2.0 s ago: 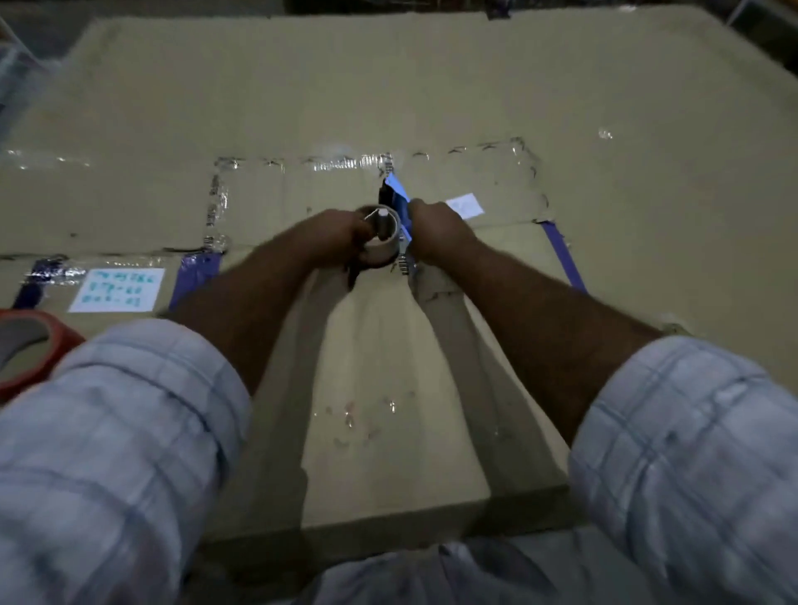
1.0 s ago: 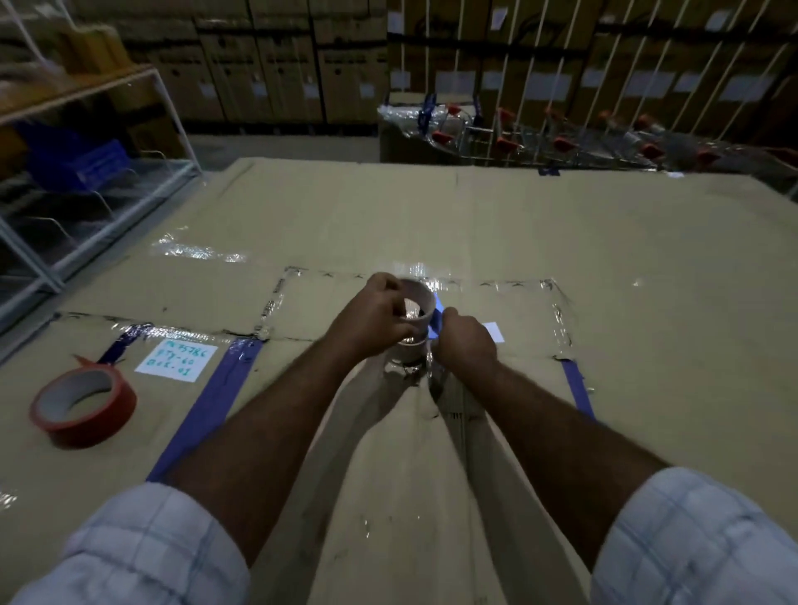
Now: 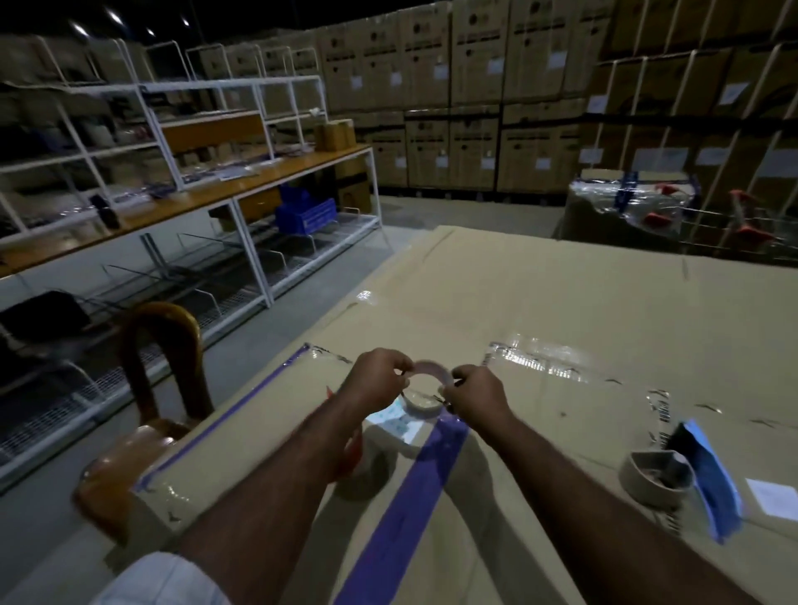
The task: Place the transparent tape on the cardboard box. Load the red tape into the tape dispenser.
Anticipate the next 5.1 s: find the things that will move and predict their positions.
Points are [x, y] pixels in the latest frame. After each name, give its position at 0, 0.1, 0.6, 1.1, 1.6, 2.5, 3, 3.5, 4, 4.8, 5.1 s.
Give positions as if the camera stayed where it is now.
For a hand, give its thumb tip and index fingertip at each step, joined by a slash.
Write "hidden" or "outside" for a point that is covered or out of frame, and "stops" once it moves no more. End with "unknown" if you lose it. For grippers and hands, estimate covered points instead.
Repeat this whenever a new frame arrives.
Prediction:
blue tape dispenser: [688, 476] [688, 476] [688, 476] [688, 476] [688, 476] [688, 476] [688, 476] [688, 476] [688, 476] [720, 507] [726, 508]
transparent tape roll: [426, 385] [414, 388] [402, 394] stops
red tape roll: [349, 452] [349, 452] [349, 452] [361, 468] [599, 463] outside outside outside outside outside outside
left hand: [407, 379]/[411, 368] [393, 375]/[398, 366] [337, 400]/[351, 378] [348, 421]/[345, 414] [533, 404]/[538, 403] [773, 469]/[771, 468] [755, 465]/[759, 463] [765, 467]/[776, 465] [763, 484]/[765, 475] [768, 492]/[767, 461] [766, 502]/[769, 463]
right hand: [437, 391]/[445, 383] [422, 387]/[435, 377] [405, 395]/[407, 413] [380, 442]/[392, 435] [609, 439]/[591, 429] outside outside outside outside [776, 509]/outside [786, 512]/outside

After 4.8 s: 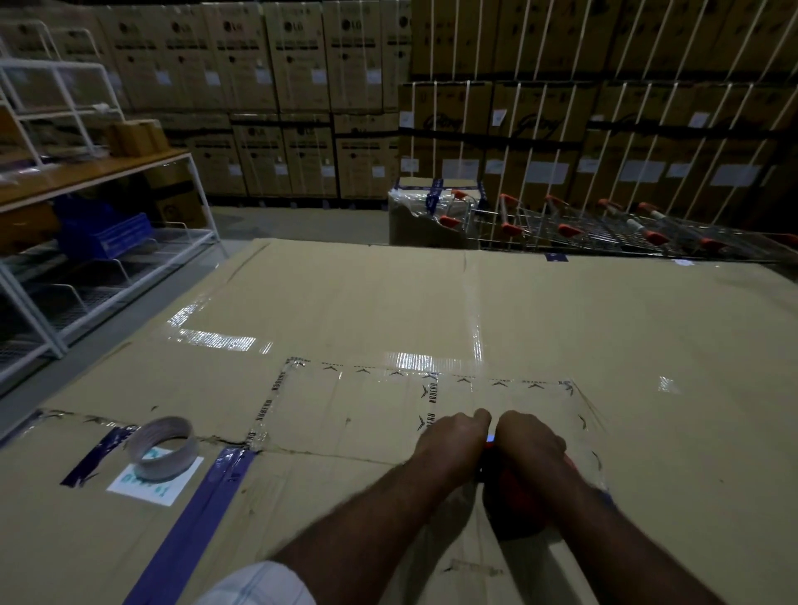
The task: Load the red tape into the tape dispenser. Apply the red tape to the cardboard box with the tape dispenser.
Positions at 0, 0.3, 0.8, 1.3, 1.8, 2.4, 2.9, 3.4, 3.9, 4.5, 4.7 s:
blue tape dispenser: [489, 459] [491, 459] [495, 457] [507, 460] [510, 464] [530, 490] [506, 523] outside outside outside outside
red tape roll: [519, 496] [528, 500] [511, 482] [531, 496] [537, 484] [553, 517] hidden hidden hidden hidden hidden
left hand: [475, 450]/[474, 423] [474, 458]/[475, 424] [479, 460]/[472, 435] [474, 463]/[462, 443] [468, 472]/[460, 454] [409, 391]/[393, 389] [481, 514]/[497, 534] outside outside outside outside
right hand: [487, 460]/[505, 440] [488, 462]/[504, 469] [491, 471]/[503, 453] [534, 486]/[533, 428] [538, 450]/[536, 433] [560, 484]/[562, 469] [522, 596]/[547, 572] outside outside outside outside

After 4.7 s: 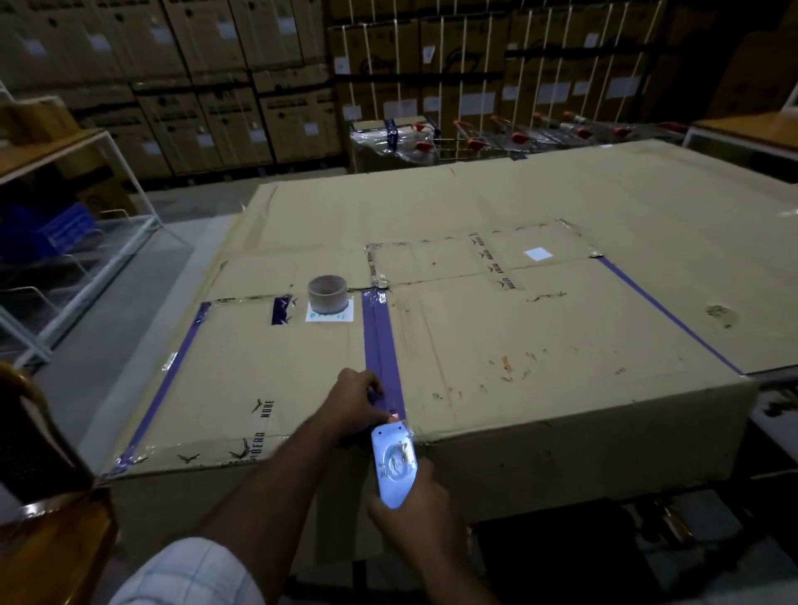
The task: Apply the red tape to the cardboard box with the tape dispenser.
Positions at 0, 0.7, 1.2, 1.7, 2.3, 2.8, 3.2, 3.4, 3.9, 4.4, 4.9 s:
blue tape dispenser: [394, 464] [402, 490] [406, 516] [406, 537] [406, 562] [402, 528] [398, 520] [399, 528] [402, 550] [442, 383] [503, 266]
red tape roll: hidden hidden hidden hidden hidden hidden [409, 584] [415, 589] [432, 604] [426, 412] [489, 292]
left hand: [399, 422]/[385, 402] [396, 421]/[386, 412] [399, 420]/[390, 412] [397, 420]/[388, 414] [397, 420]/[387, 410] [405, 457]/[396, 401] [401, 454]/[396, 401] [400, 453]/[396, 400] [401, 471]/[395, 402] [405, 392]/[400, 379] [473, 292]/[466, 288]
right hand: [370, 487]/[403, 468] [382, 532]/[414, 493] [382, 558]/[421, 511] unknown

